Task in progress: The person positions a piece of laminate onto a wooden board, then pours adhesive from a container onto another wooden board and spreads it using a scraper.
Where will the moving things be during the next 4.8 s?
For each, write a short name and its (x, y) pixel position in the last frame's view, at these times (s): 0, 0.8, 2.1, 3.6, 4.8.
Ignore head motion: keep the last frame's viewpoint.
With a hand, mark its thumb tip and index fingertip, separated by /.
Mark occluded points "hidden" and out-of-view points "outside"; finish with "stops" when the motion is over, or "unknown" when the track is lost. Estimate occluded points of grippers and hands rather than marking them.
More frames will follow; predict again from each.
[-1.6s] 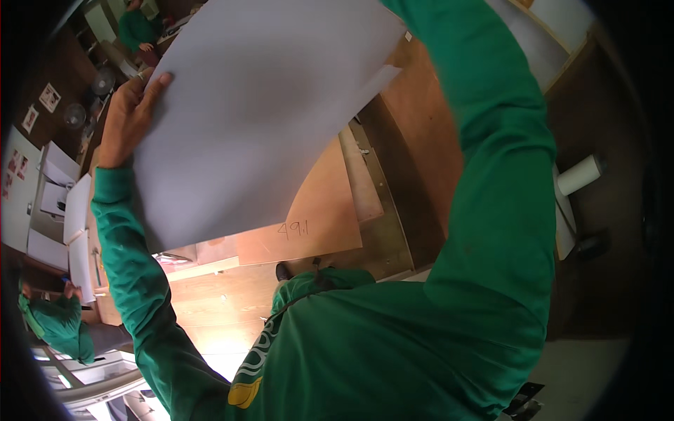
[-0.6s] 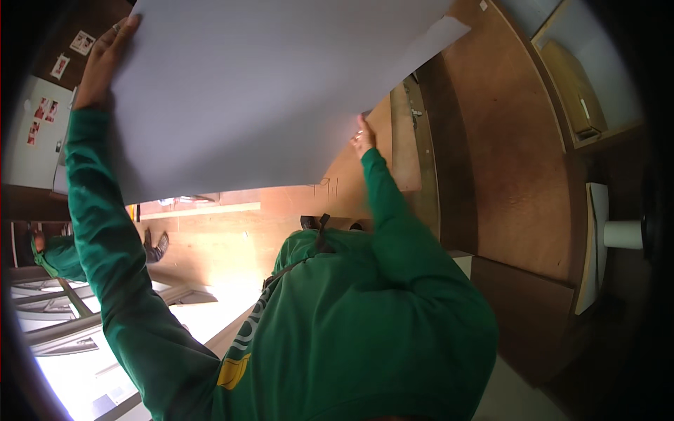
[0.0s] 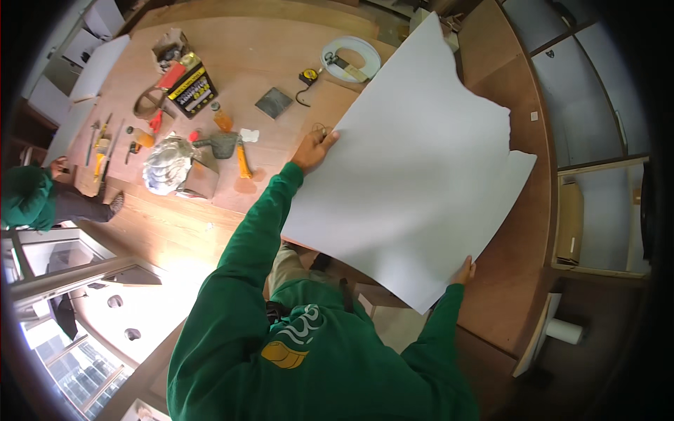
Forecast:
laminate sheet, white with brown back: (411, 179) (368, 186) (359, 177) (359, 175) (361, 187)
left hand: (337, 135)/(335, 143) (296, 146)/(295, 152) (274, 164)/(272, 159) (280, 168)/(281, 166) (255, 214)/(251, 209)
right hand: (470, 256)/(469, 254) (449, 215)/(451, 219) (421, 219)/(435, 217) (429, 226)/(434, 229) (394, 268)/(392, 270)

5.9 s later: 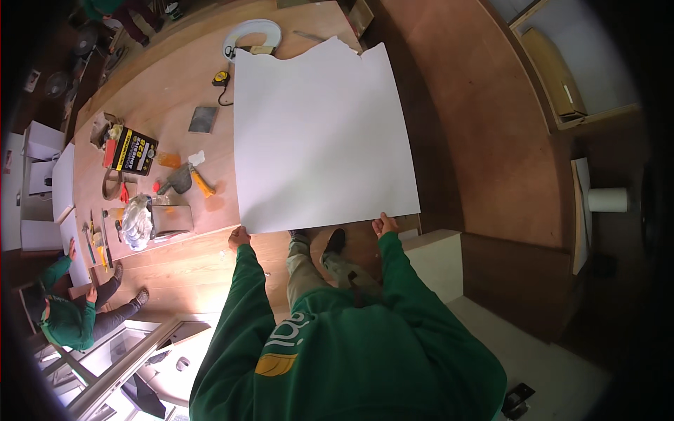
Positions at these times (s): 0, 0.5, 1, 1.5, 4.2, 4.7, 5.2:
laminate sheet, white with brown back: (321, 142) (318, 138) (317, 133) (322, 134) hidden hidden (443, 24)
left hand: (242, 225)/(243, 226) (250, 229)/(247, 226) (249, 225)/(245, 222) (252, 214)/(251, 208) (284, 228)/(285, 233) stops
right hand: (382, 212)/(383, 215) (386, 213)/(388, 216) (391, 212)/(392, 216) (341, 224)/(340, 201) unknown

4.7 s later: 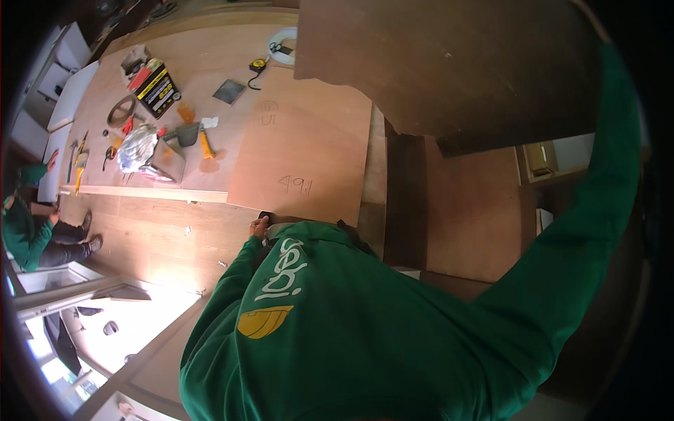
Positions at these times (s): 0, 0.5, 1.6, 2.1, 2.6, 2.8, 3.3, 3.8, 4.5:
laminate sheet, white with brown back: hidden (450, 68) (449, 23) (412, 42) (351, 72) (327, 80) (288, 89) (303, 126) (301, 136)
left hand: (267, 215)/(264, 218) (263, 219)/(261, 221) (281, 51)/(280, 47) (252, 99)/(253, 111) (239, 128)/(244, 135) (238, 129)/(242, 136) (233, 133)/(236, 139) (239, 150)/(239, 153) (230, 152)/(231, 156)

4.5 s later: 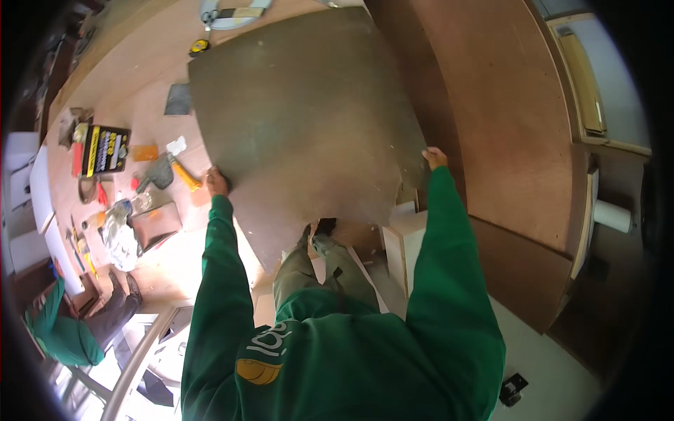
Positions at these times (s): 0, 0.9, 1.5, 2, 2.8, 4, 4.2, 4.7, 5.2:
laminate sheet, white with brown back: (305, 126) (360, 128) stops
red plastic scraper: (77, 159) (77, 159) (77, 159) (77, 159) (77, 159) (116, 223) (127, 246) (135, 236) (135, 236)
left hand: (232, 166)/(235, 167) (260, 230)/(254, 225) (220, 245)/(218, 240) (200, 264)/(201, 261) (156, 219)/(157, 212) (134, 230)/(140, 229) (144, 252)/(146, 251) (153, 246)/(156, 248) (138, 234)/(139, 231)
right hand: (434, 164)/(437, 161) (400, 212)/(404, 204) (298, 224)/(300, 213) (236, 230)/(236, 222) (112, 146)/(121, 143) (151, 167)/(157, 166) (197, 168)/(203, 166) (189, 187)/(189, 169) (184, 161)/(186, 156)

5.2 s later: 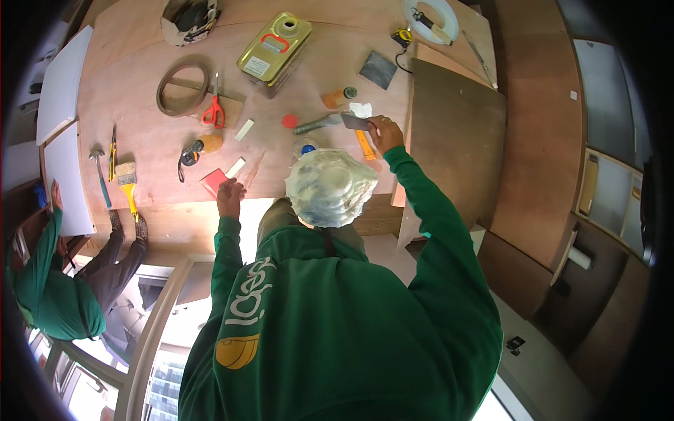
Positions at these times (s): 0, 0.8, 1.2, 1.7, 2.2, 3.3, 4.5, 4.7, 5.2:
black and yellow adhesive can: (274, 53) (274, 53) (274, 53) (274, 53) (274, 53) (274, 53) (298, 33) (329, 14) (468, 83)
grey scraper with rounded corners: (356, 122) (443, 224) (447, 286) (451, 320) (445, 319) (449, 271) (439, 210) (435, 208) (451, 207)
left hand: (240, 183)/(238, 179) (430, 221)/(433, 210) (437, 285)/(443, 273) (440, 315)/(445, 303) (436, 315)/(441, 306) (428, 267)/(433, 250) (296, 45)/(268, 13) (328, 31)/outside (467, 89)/(480, 58)
right hand: (373, 126)/(373, 121) (459, 225)/(457, 216) (467, 277)/(454, 273) (460, 321)/(455, 315) (454, 319)/(448, 314) (442, 276)/(442, 271) (434, 222)/(433, 221) (431, 219)/(428, 217) (455, 214)/(443, 209)

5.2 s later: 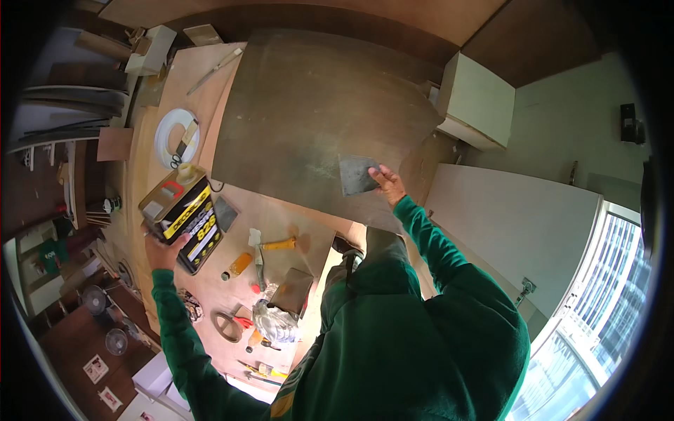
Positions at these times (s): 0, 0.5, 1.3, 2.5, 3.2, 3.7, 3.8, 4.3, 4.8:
black and yellow adhesive can: (184, 216) (239, 162) (219, 160) (224, 172) (221, 176) (211, 183) (207, 182) (209, 190) (186, 207)
grey scraper with rounded corners: (359, 176) (384, 180) (369, 185) (247, 219) (245, 216) (243, 211) (240, 207) (244, 210) (221, 214)
left hand: (185, 237)/(158, 219) (232, 172)/(209, 139) (210, 165)/(190, 130) (218, 179)/(194, 144) (219, 181)/(188, 147) (209, 201)/(179, 175) (206, 205)/(175, 182) (213, 217)/(177, 197) (194, 234)/(163, 224)
right hand: (371, 171)/(374, 168) (397, 177)/(392, 177) (381, 178)/(379, 177) (251, 209)/(241, 203) (249, 204)/(240, 198) (246, 199)/(240, 190) (243, 198)/(238, 188) (243, 202)/(240, 195) (216, 206)/(216, 195)

